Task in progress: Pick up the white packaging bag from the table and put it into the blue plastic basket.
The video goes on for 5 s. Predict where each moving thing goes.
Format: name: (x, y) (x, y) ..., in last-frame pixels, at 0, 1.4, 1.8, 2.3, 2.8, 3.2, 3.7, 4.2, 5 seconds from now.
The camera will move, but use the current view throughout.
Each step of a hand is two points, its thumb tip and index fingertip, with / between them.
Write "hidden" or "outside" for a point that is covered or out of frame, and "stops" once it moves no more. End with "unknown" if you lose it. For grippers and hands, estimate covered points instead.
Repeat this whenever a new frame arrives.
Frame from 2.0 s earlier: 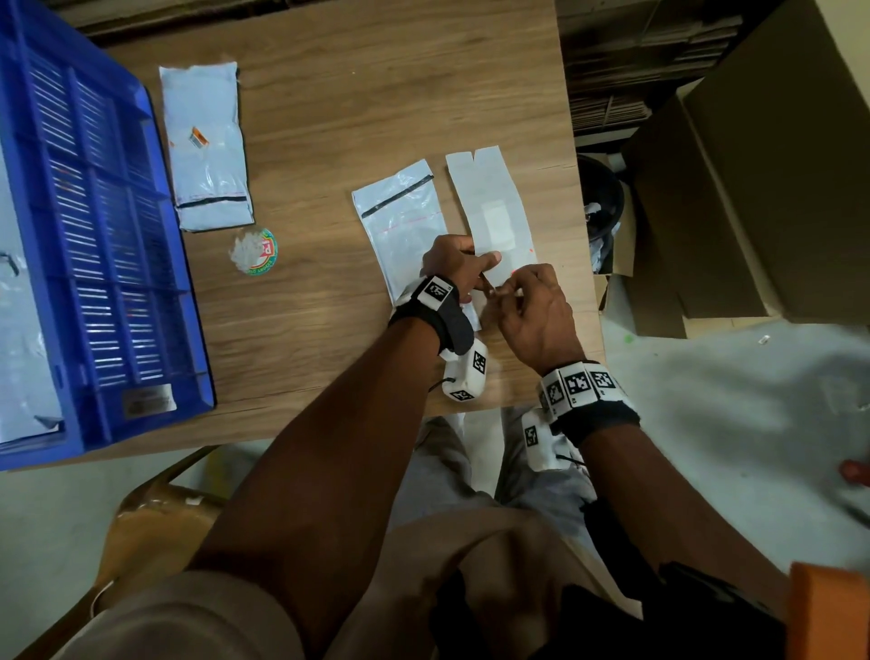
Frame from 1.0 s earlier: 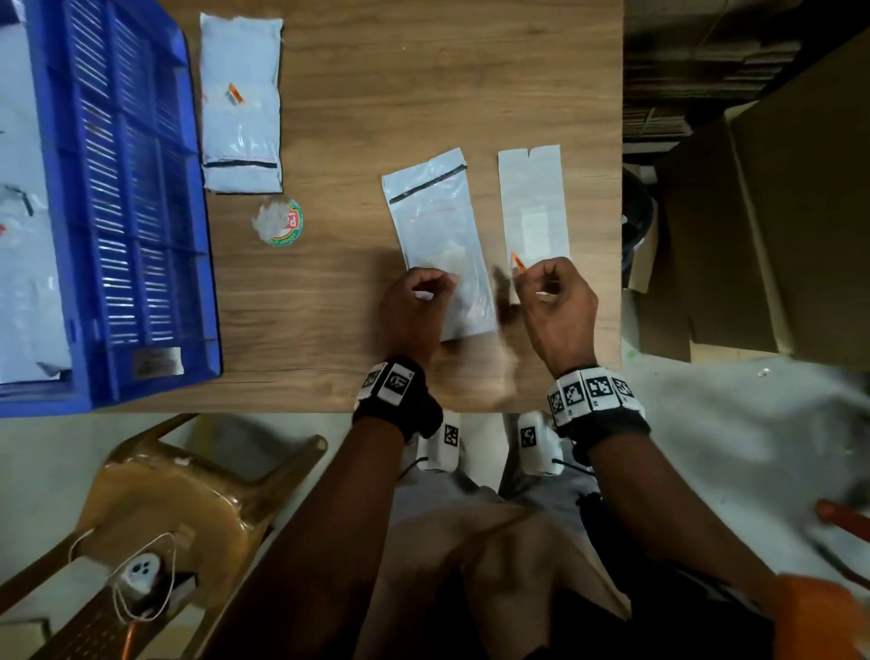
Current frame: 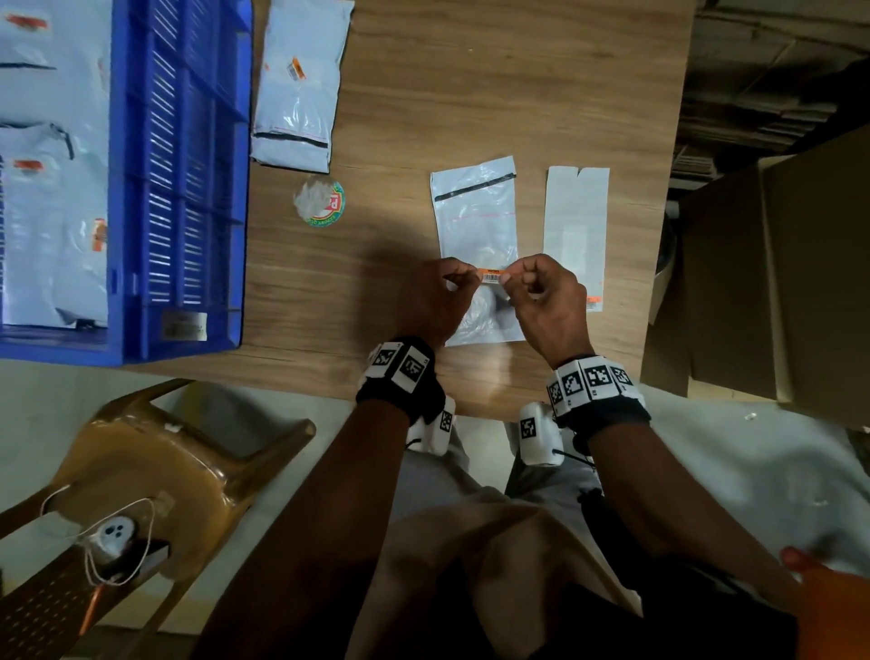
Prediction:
left hand: (474, 275)/(473, 284) (467, 266)/(462, 278) (465, 263)/(450, 270) (460, 258)/(445, 268) (465, 271)/(445, 270) (465, 264)/(447, 270) (464, 259)/(446, 269) (467, 269)/(447, 270) (451, 261)/(428, 254)
right hand: (507, 277)/(508, 279) (495, 267)/(493, 269) (495, 265)/(499, 268) (496, 255)/(504, 267) (500, 262)/(508, 268) (499, 262)/(507, 269) (500, 256)/(507, 271) (503, 270)/(514, 263) (536, 255)/(533, 256)

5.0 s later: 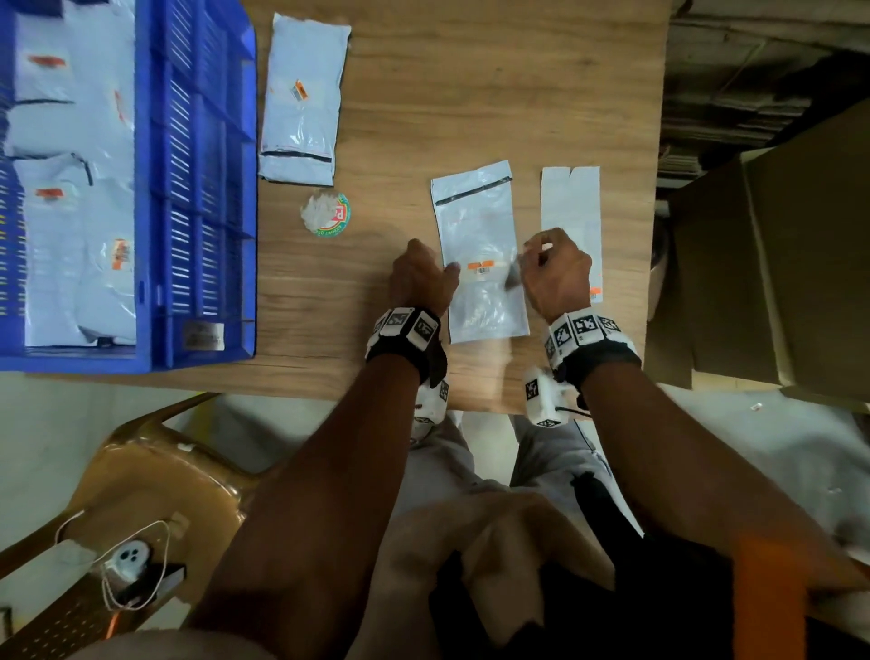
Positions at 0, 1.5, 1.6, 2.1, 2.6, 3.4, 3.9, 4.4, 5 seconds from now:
white packaging bag with black stripe: (480, 252) outside outside outside (28, 170) (30, 92) (44, 98) stops
white packaging bag with black stripe: (303, 101) (303, 101) (303, 101) (303, 101) (303, 101) (303, 101) (303, 101) (289, 70) (307, 111)
orange and white barcode label: (481, 267) outside outside outside (9, 153) (33, 107) stops
left hand: (455, 262)/(433, 257) outside outside outside outside (15, 145)/(25, 140) outside (284, 110)/(284, 94) (285, 143)/(282, 146)
right hand: (536, 251)/(534, 252) outside outside outside (28, 160)/(49, 171) (73, 110)/(58, 104) (81, 15)/(58, 14) (353, 123)/(344, 115) (332, 137)/(335, 125)

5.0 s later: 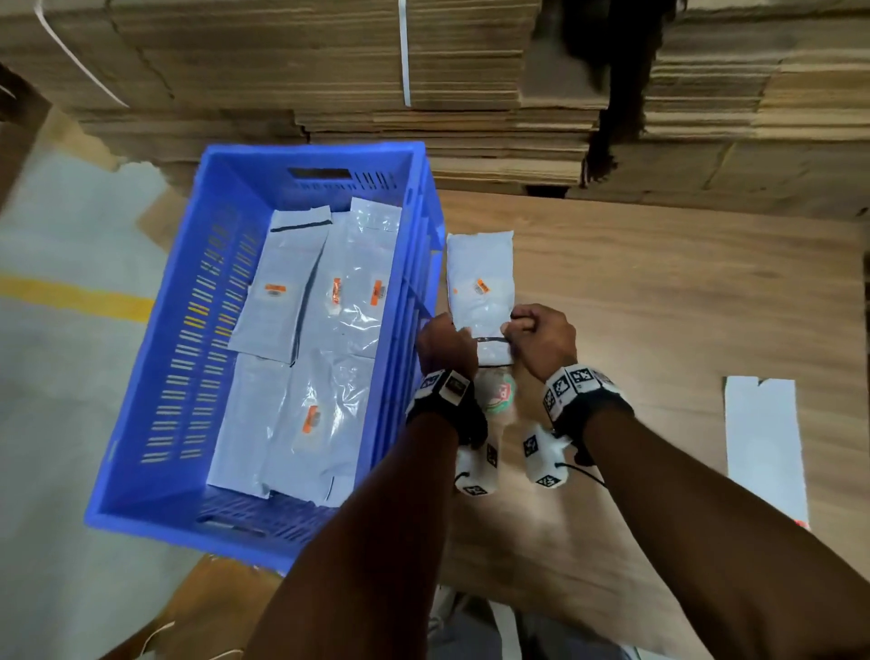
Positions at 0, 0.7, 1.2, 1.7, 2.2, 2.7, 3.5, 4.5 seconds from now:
white packaging bag with black stripe: (481, 295) (644, 409) (647, 456) (639, 461) stops
creased orange barcode label: (481, 286) (656, 403) (653, 465) (644, 465) (641, 463) (643, 462) (655, 463) (754, 502)
left hand: (466, 329)/(460, 328) (629, 464)/(615, 423) (628, 522)/(614, 486) (619, 467)/(622, 422) (618, 478)/(615, 419) (618, 476)/(616, 417) (617, 478)/(615, 418) (653, 456)/(668, 439)
right hand: (509, 327)/(512, 315) (694, 464)/(692, 440) (686, 521)/(687, 505) (658, 481)/(649, 460) (658, 480)/(648, 469) (662, 471)/(652, 472) (675, 467)/(673, 471) (761, 508)/(752, 491)

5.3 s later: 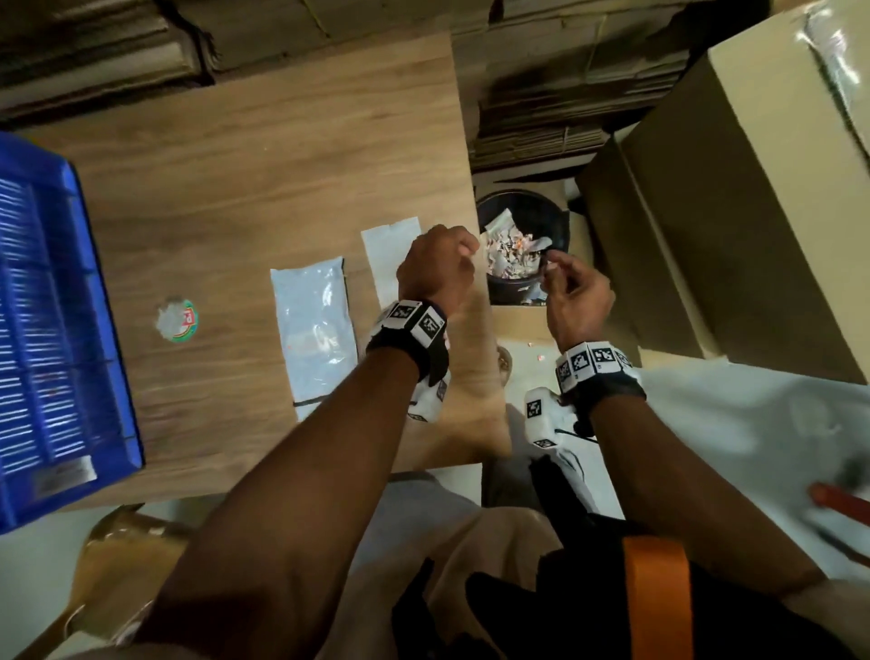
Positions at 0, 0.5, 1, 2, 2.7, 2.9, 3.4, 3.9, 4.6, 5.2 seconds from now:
white label backing sheet: (389, 259) (389, 259) (389, 259) (389, 259) (409, 287) (420, 284) (422, 284) (405, 285) (393, 290) (389, 290)
creased orange barcode label: (551, 265) (575, 226) hidden hidden hidden hidden hidden hidden hidden hidden
left hand: (458, 255)/(477, 250) (467, 220)/(481, 214) (469, 229)/(483, 218) (371, 336)/(377, 325) (414, 340)/(398, 335) (422, 341)/(402, 336) (410, 337)/(408, 348) (409, 343)/(406, 348) (415, 334)/(413, 342) (413, 329)/(410, 335)
right hand: (558, 266)/(554, 251) (586, 229)/(578, 215) (597, 214)/(579, 201) (457, 339)/(449, 336) (439, 344)/(445, 344) (440, 344)/(444, 344) (432, 350)/(430, 345) (427, 347)/(429, 344) (425, 350)/(427, 352) (431, 339)/(432, 340)

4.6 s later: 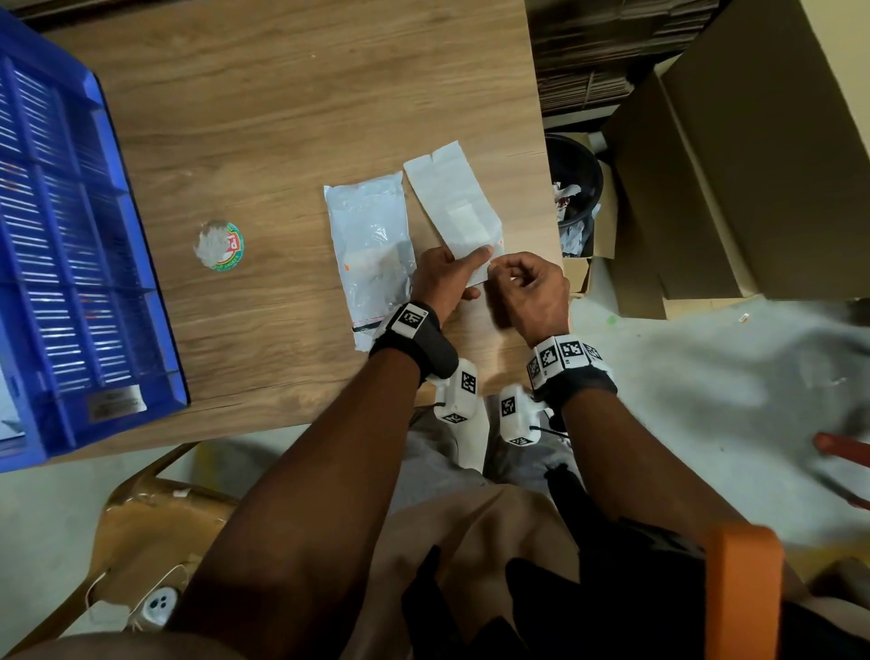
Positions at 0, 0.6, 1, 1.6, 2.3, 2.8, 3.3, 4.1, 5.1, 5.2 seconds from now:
white label backing sheet: (455, 207) (451, 208) (448, 208) (444, 206) (441, 205) (440, 206) (433, 203) (455, 194) (467, 199) (467, 199)
orange and white barcode label: (498, 253) (503, 246) (506, 243) (504, 237) (504, 236) (504, 236) (502, 245) (541, 250) (521, 245) (519, 243)
left hand: (483, 250)/(478, 261) (482, 244)/(474, 254) (481, 242)/(473, 247) (478, 240)/(470, 240) (475, 238)/(463, 237) (473, 238)/(460, 236) (467, 235)/(450, 236) (478, 236)/(459, 237) (508, 257)/(518, 241) (505, 257)/(515, 237)
right hand: (494, 265)/(493, 270) (501, 253)/(499, 257) (503, 250)/(499, 261) (510, 247)/(505, 257) (512, 247)/(510, 255) (515, 251)/(510, 257) (520, 252)/(515, 254) (552, 251)/(544, 255) (527, 249)/(524, 254) (526, 246)/(518, 249)

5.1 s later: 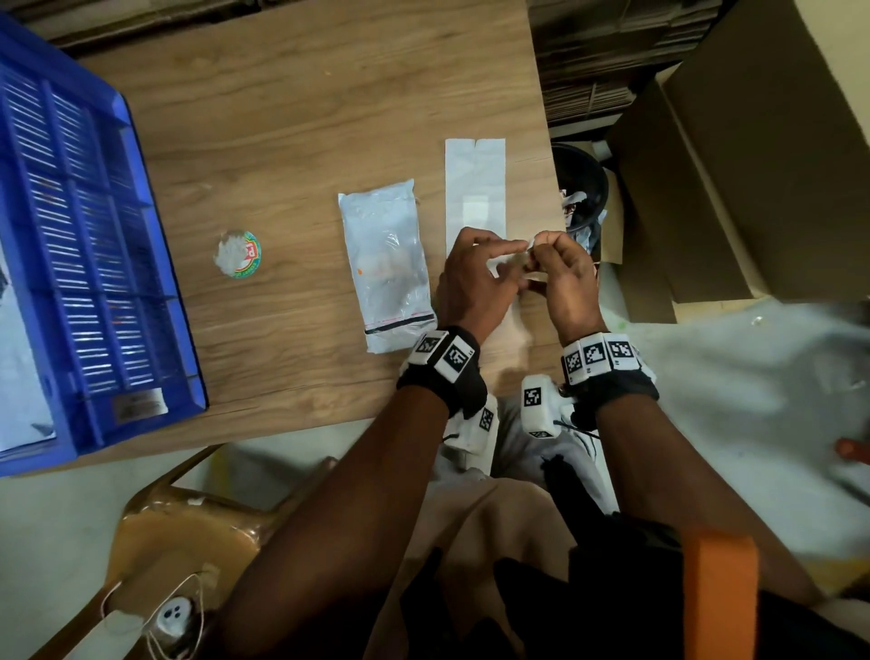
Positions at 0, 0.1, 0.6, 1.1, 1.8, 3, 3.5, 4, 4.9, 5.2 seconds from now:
orange and white barcode label: (530, 245) (528, 243) (511, 242) (484, 231) (460, 252) (386, 273) stops
left hand: (517, 256)/(527, 241) (515, 255)/(524, 237) (492, 261)/(506, 237) (482, 257)/(482, 236) (439, 262)/(443, 258) (367, 271)/(368, 280) (371, 258)/(370, 267) (370, 267)/(355, 272) (371, 262)/(353, 268) (376, 271)/(354, 271)
right hand: (536, 249)/(533, 254) (535, 246)/(527, 249) (528, 244)/(510, 263) (535, 231)/(513, 245) (476, 245)/(476, 259) (405, 267)/(399, 272) (411, 257)/(405, 262) (401, 259)/(406, 263) (406, 249)/(417, 255) (406, 262)/(415, 260)

